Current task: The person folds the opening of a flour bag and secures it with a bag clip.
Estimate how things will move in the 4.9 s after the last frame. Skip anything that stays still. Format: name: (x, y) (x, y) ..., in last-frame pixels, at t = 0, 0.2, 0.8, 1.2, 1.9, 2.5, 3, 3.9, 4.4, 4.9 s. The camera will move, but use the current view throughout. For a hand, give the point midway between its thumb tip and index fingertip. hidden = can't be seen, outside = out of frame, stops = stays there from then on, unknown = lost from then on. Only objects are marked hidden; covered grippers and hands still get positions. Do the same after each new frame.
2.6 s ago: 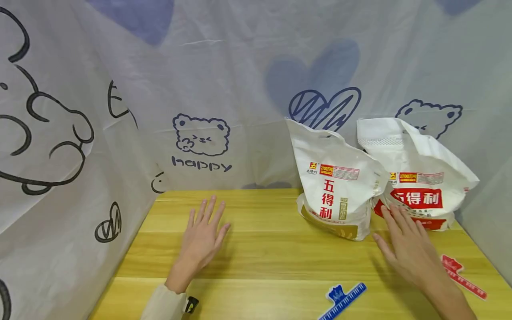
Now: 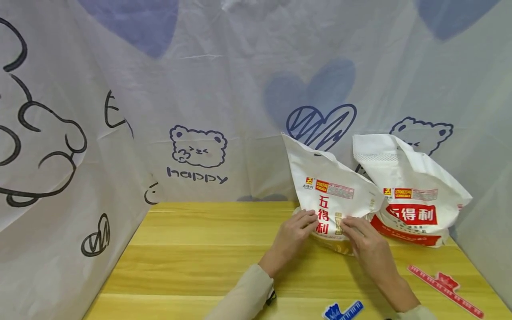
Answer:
white flour bag with gold band: (331, 197) (331, 197) (329, 200) (325, 200) (299, 200) (281, 202) (279, 202) (279, 209) stops
left hand: (312, 220) (311, 220) (309, 222) (304, 222) (284, 224) (268, 227) (268, 228) (269, 236) stops
right hand: (338, 225) (338, 226) (338, 227) (334, 227) (313, 226) (297, 225) (296, 225) (295, 231) stops

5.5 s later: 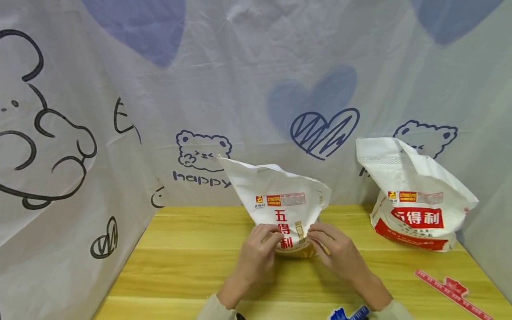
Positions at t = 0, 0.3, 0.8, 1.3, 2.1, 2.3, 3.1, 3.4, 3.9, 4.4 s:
left hand: (277, 234) (274, 220) (276, 203) (277, 184) (285, 172) (284, 169) (277, 173) (279, 176) (277, 173) (282, 170)
right hand: (303, 234) (309, 227) (319, 211) (321, 197) (318, 189) (317, 189) (316, 194) (316, 198) (310, 194) (313, 193)

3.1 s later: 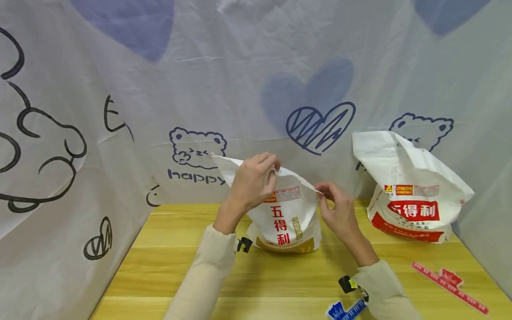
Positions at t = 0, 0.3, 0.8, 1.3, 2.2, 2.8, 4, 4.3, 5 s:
right hand: (313, 190) (312, 194) (306, 190) (309, 189) (316, 199) (317, 218) (316, 260) (315, 272) (319, 296)

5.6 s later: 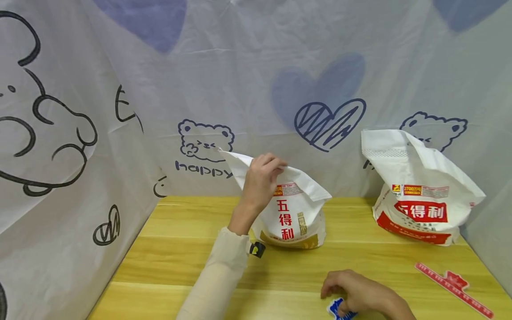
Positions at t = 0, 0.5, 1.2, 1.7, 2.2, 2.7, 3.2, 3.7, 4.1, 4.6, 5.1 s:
blue bag clip: (343, 312) (343, 312) (339, 310) (336, 309) (331, 306) (333, 294) (334, 277) (342, 262) (349, 247) (352, 232) (352, 217)
right hand: (325, 299) (328, 301) (325, 298) (319, 295) (325, 292) (328, 283) (332, 271) (340, 257) (347, 243) (351, 230) (350, 215)

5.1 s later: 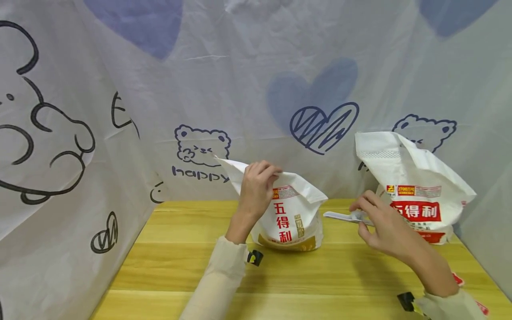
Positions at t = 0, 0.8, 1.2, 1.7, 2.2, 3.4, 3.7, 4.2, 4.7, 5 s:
blue bag clip: (348, 218) (340, 192) (332, 181) (329, 180) (323, 177) (304, 184) (300, 185) (298, 186) stops
right hand: (346, 216) (342, 192) (337, 181) (334, 175) (329, 169) (309, 174) (304, 175) (301, 177) stops

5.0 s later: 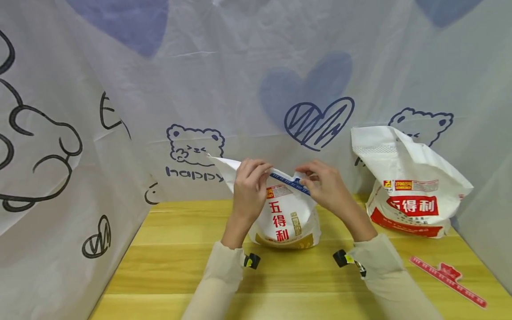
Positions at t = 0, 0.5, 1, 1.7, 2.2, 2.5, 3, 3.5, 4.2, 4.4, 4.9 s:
left hand: (268, 168) (261, 180) (262, 200) (268, 218) (274, 230) (272, 231) stops
right hand: (296, 176) (301, 181) (304, 205) (295, 217) (289, 223) (291, 224) (292, 223) stops

